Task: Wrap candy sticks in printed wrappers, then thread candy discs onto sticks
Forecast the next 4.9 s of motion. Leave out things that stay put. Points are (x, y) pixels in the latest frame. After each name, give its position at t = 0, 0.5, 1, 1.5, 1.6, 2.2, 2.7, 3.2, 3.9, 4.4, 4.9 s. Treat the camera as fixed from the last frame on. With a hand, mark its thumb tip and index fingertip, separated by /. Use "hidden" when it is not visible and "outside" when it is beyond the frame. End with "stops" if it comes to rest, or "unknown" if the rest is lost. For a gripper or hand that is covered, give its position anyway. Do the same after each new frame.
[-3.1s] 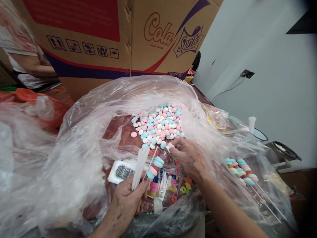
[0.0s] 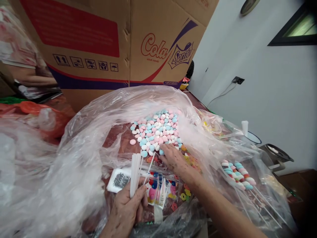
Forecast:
bundle of white sticks: (135, 175) (137, 174) (136, 174) (136, 174) (136, 175) (136, 175) (142, 174) (142, 174) (140, 173) (139, 173) hidden
blue candy disc: (161, 152) (166, 150) (161, 153) (171, 149) (170, 147) (167, 148) (165, 150) (163, 151) (148, 171) (151, 166) hidden
white candy disc: hidden (158, 150) (158, 150) (158, 150) (158, 150) (158, 150) (162, 153) (161, 154) (154, 164) (150, 170) hidden
right hand: (163, 156)/(159, 154) (167, 153)/(163, 151) (165, 155)/(160, 155) (172, 152)/(171, 150) (170, 151)/(169, 149) (159, 153)/(155, 155) (164, 151)/(163, 148) (162, 153)/(160, 150) (152, 172)/(142, 167) (180, 152)/(178, 155) (176, 148)/(172, 150)

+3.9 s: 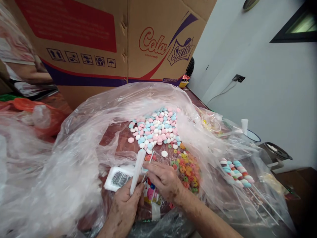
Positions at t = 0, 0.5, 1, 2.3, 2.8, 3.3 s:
bundle of white sticks: (138, 171) (136, 172) hidden (142, 173) (144, 173) hidden
thin white candy stick: (148, 165) (148, 166) hidden (152, 168) (153, 169) hidden
blue candy disc: (145, 169) (149, 164) hidden (153, 166) (154, 167) hidden
white candy disc: (151, 162) (148, 168) hidden (151, 170) (152, 171) hidden
green ring candy: hidden hidden hidden (166, 150) (160, 153) (151, 165)
right hand: (150, 171)/(139, 166) (178, 150)/(177, 153) (174, 146)/(171, 148) (166, 151)/(164, 150) (160, 157)/(158, 153) (158, 166)/(147, 165)

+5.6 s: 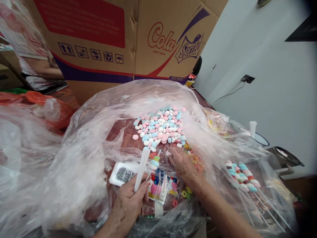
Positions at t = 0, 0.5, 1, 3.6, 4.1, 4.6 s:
bundle of white sticks: (142, 169) (147, 170) (146, 170) hidden (148, 172) hidden
blue candy disc: (155, 163) (157, 165) (157, 165) hidden (156, 173) hidden
white candy disc: (153, 167) (156, 169) (155, 169) hidden (154, 176) hidden
green ring candy: (156, 159) (160, 161) (159, 160) hidden (158, 169) hidden
white candy disc: (168, 153) (167, 150) (163, 154) hidden (160, 165) hidden
pink candy disc: hidden (169, 147) (165, 150) hidden (161, 162) hidden
red ring candy: hidden hidden hidden (172, 156) (165, 153) hidden
right hand: (172, 155)/(169, 158) (169, 148)/(171, 147) (164, 152)/(160, 149) (174, 159)/(175, 159) (167, 159)/(163, 155) (166, 150)/(159, 146)

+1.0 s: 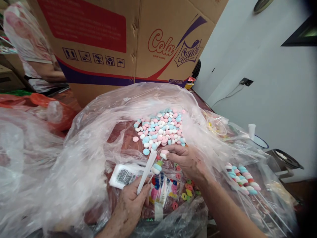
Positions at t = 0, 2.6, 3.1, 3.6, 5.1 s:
bundle of white sticks: (147, 172) hidden (149, 174) hidden (136, 169)
blue candy disc: (157, 167) hidden (156, 175) hidden (149, 170)
white candy disc: (156, 171) hidden (154, 178) hidden (148, 174)
green ring candy: (159, 163) hidden (158, 171) hidden (151, 166)
white candy disc: (163, 156) hidden (160, 168) hidden (152, 162)
pink candy disc: (165, 152) hidden (161, 164) hidden (154, 158)
red ring candy: hidden (173, 158) (165, 155) hidden (155, 154)
right hand: (164, 154)/(161, 151) (174, 162)/(175, 161) (167, 161)/(164, 157) (167, 152)/(159, 149) (171, 147)/(168, 145)

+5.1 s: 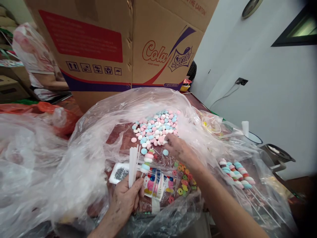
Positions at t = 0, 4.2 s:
thin white candy stick: (146, 165) (221, 168)
right hand: (166, 146)/(163, 145) (162, 143)/(157, 143)

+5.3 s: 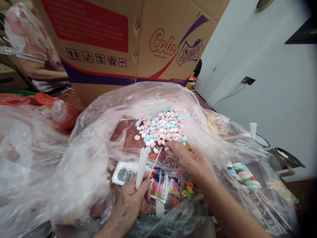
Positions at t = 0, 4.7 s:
pink candy disc: (167, 149) (156, 160)
right hand: (167, 149)/(164, 149) (188, 158)/(184, 159)

